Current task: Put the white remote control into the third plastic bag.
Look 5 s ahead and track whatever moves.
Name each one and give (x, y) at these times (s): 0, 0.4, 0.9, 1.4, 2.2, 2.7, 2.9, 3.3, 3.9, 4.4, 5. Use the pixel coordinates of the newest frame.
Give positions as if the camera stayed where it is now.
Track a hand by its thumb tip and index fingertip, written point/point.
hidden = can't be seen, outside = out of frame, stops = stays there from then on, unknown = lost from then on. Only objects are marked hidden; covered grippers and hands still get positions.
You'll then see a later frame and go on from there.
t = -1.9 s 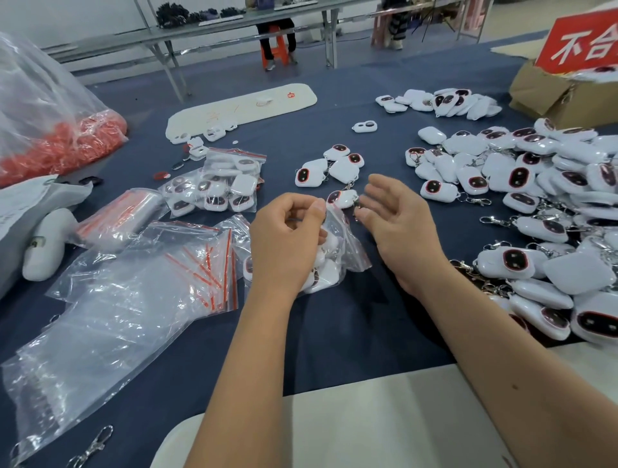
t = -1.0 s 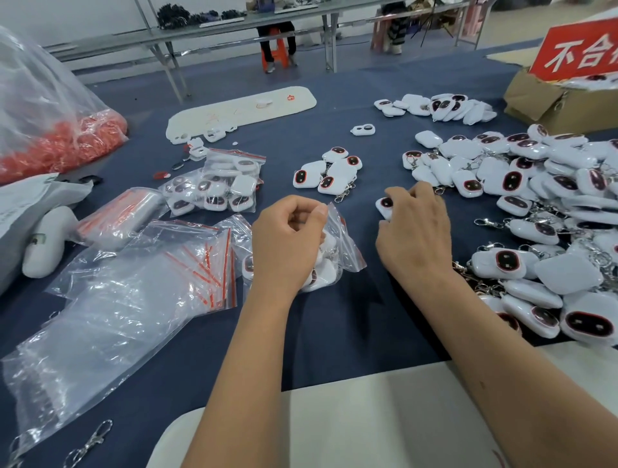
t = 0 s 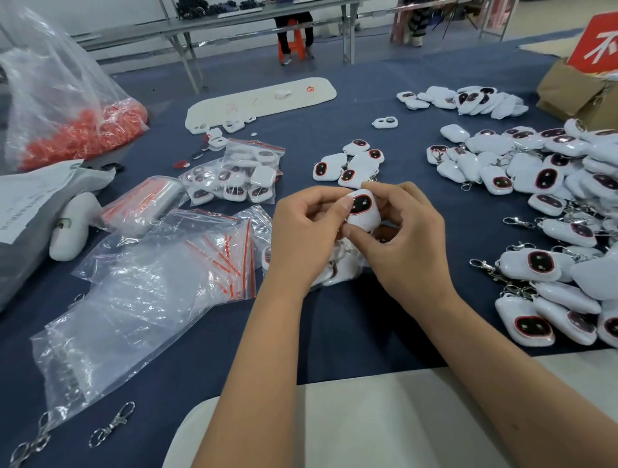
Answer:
white keychain remote: (362, 209) (358, 209) (356, 213) (360, 216) (405, 191) (365, 225) (365, 234) hidden hidden hidden hidden
white keychain remote: (497, 179) (497, 179) (497, 179) (497, 179) (497, 179) (497, 179) (497, 179) (497, 179) (497, 176) (401, 210) (372, 206)
clear zip bag of remotes: (338, 259) (338, 259) (338, 259) (338, 259) (347, 249) (344, 255) (345, 255) (275, 260) (285, 263) (284, 259) (276, 260)
left hand: (346, 201)/(354, 198) (344, 200)/(349, 198) (344, 204)/(351, 200) (347, 205)/(355, 200) (324, 232)/(370, 203) (340, 223)/(357, 219) (348, 214)/(356, 215) (338, 212)/(350, 208) (376, 233)/(374, 223) (360, 210)/(362, 201) (359, 209)/(360, 203)
right hand: (346, 226)/(361, 188) (352, 221)/(352, 195) (365, 207)/(355, 203) (370, 206)/(358, 207) (398, 191)/(402, 182) (378, 210)/(367, 213) (362, 211)/(368, 210) (359, 248)/(342, 261) (438, 211)/(462, 180) (392, 225)/(396, 186) (382, 208)/(377, 187)

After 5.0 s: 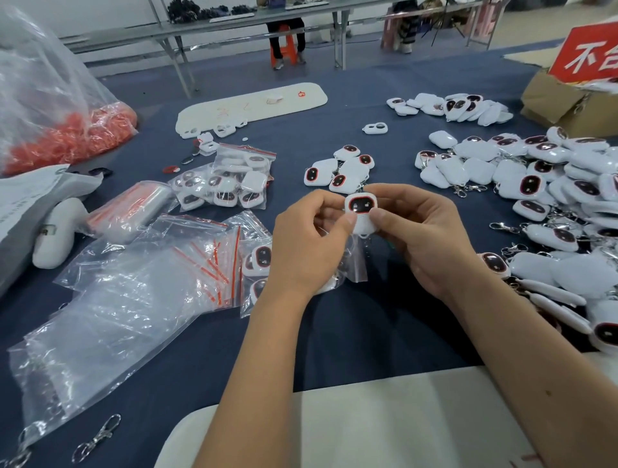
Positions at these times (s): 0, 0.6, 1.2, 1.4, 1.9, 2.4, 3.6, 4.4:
white keychain remote: (361, 212) (351, 220) (356, 217) (358, 220) (352, 210) (382, 198) hidden hidden
clear zip bag of remotes: (268, 266) (268, 266) (268, 266) (268, 266) (268, 266) (268, 265) (265, 267) (381, 291)
left hand: (349, 214)/(350, 209) (341, 215)/(342, 221) (345, 212)/(346, 218) (348, 216)/(348, 220) (342, 207)/(342, 212) (356, 212)/(333, 224) (335, 197)/(326, 217) (302, 189)/(308, 235)
right hand: (371, 213)/(366, 192) (362, 224)/(357, 199) (363, 216)/(356, 199) (362, 216)/(355, 207) (353, 220)/(349, 210) (375, 209)/(375, 206) (338, 234)/(336, 236) (373, 209)/(380, 190)

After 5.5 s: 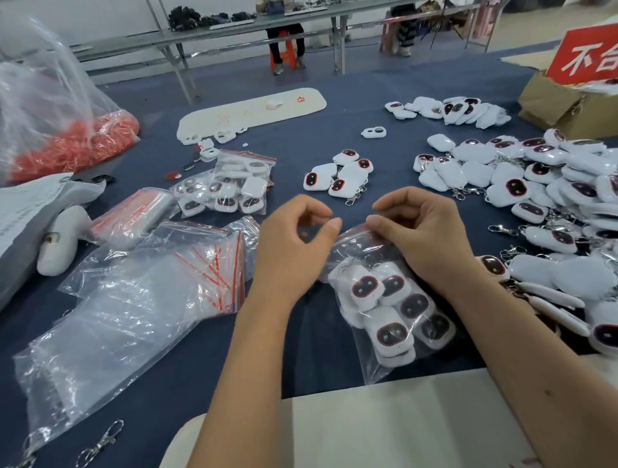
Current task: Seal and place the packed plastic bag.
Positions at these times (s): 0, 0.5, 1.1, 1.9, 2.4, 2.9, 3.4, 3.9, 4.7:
clear zip bag of remotes: (386, 302) (385, 300) (384, 307) (385, 304) (385, 301) (382, 295) (384, 286) (383, 283) (312, 232)
left hand: (333, 223)/(331, 221) (351, 232)/(346, 243) (351, 237)/(346, 244) (345, 235)/(345, 241) (340, 236)/(344, 241) (335, 233)/(335, 238) (319, 234)/(318, 238) (323, 223)/(330, 232) (225, 198)/(239, 205)
right hand: (367, 222)/(376, 213) (366, 217)/(363, 230) (355, 226)/(354, 237) (358, 225)/(360, 236) (362, 221)/(363, 231) (371, 213)/(372, 226) (381, 205)/(380, 218) (383, 202)/(383, 217) (314, 235)/(311, 230)

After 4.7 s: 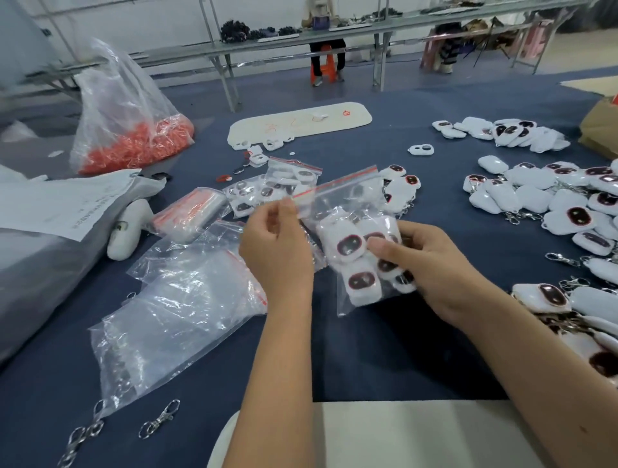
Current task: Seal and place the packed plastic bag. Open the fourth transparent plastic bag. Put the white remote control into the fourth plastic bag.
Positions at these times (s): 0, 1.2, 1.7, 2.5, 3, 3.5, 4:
clear zip bag of remotes: (359, 243) (254, 168) stops
clear zip bag with red strip: hidden (382, 256) (348, 267) (355, 260) (374, 259) (338, 264) (336, 265)
white keychain remote: (541, 297) (541, 297) (541, 297) (541, 297) (541, 297) (511, 293) (437, 227)
left hand: (284, 203)/(296, 211) (372, 215)/(369, 238) (391, 254)/(406, 265) (417, 255)/(392, 259) (371, 244)/(364, 246) (374, 247)/(366, 260) (358, 240)/(369, 241)
right hand: (367, 246)/(362, 241) (411, 251)/(413, 248) (406, 251)/(411, 258) (418, 266)/(414, 268) (410, 249)/(416, 270) (504, 304)/(494, 282) (424, 231)/(432, 226)

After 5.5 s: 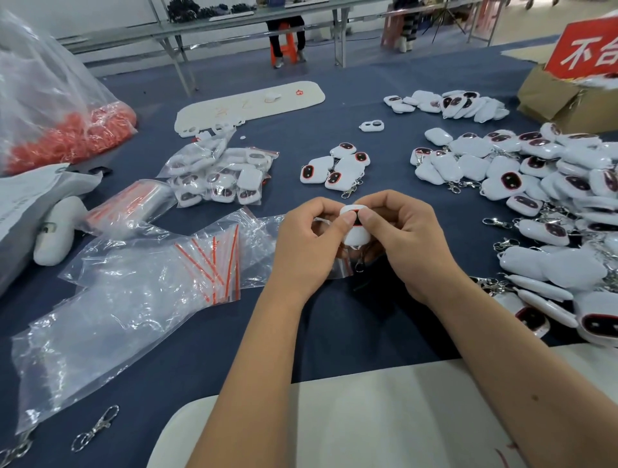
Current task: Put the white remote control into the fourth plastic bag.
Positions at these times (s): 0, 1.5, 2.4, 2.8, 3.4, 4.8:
clear zip bag with red strip: (278, 251) (273, 243) (277, 245) (292, 247) (306, 277) (289, 283)
white keychain remote: (355, 226) (342, 240) hidden hidden hidden hidden
bunch of white keychain remotes: hidden hidden hidden hidden (590, 306) (521, 298)
left hand: (349, 214)/(350, 218) (325, 225)/(325, 230) (337, 205)/(333, 212) (353, 209)/(349, 220) (362, 255)/(359, 259) (353, 251)/(365, 241)
right hand: (362, 212)/(353, 214) (347, 225)/(346, 223) (358, 234)/(333, 218) (415, 215)/(392, 204) (453, 266)/(462, 253) (368, 248)/(371, 232)

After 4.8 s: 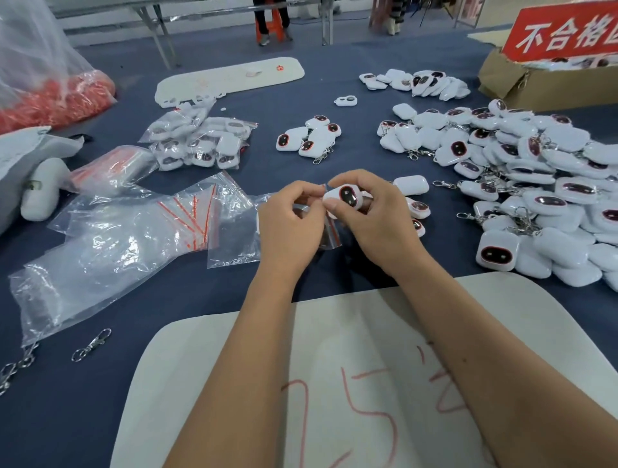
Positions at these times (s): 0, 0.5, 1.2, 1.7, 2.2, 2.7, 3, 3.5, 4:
white keychain remote: (343, 198) (332, 196) (330, 199) (314, 161) stops
white keychain remote: hidden hidden hidden hidden (358, 169) (330, 196) (335, 197) (325, 204) (328, 202)
left hand: (317, 203)/(327, 194) (321, 190)/(325, 197) (314, 189)/(319, 201) (309, 195)/(313, 202) (312, 194)/(312, 205) (311, 189)/(317, 197) (323, 195)/(324, 210) (316, 192)/(317, 209) (322, 193)/(320, 205)
right hand: (330, 200)/(332, 186) (343, 200)/(328, 180) (337, 197)/(335, 186) (362, 190)/(356, 176) (358, 172)/(355, 163) (333, 201)/(328, 181) (341, 184)/(332, 179) (336, 193)/(326, 186) (335, 198)/(329, 190)

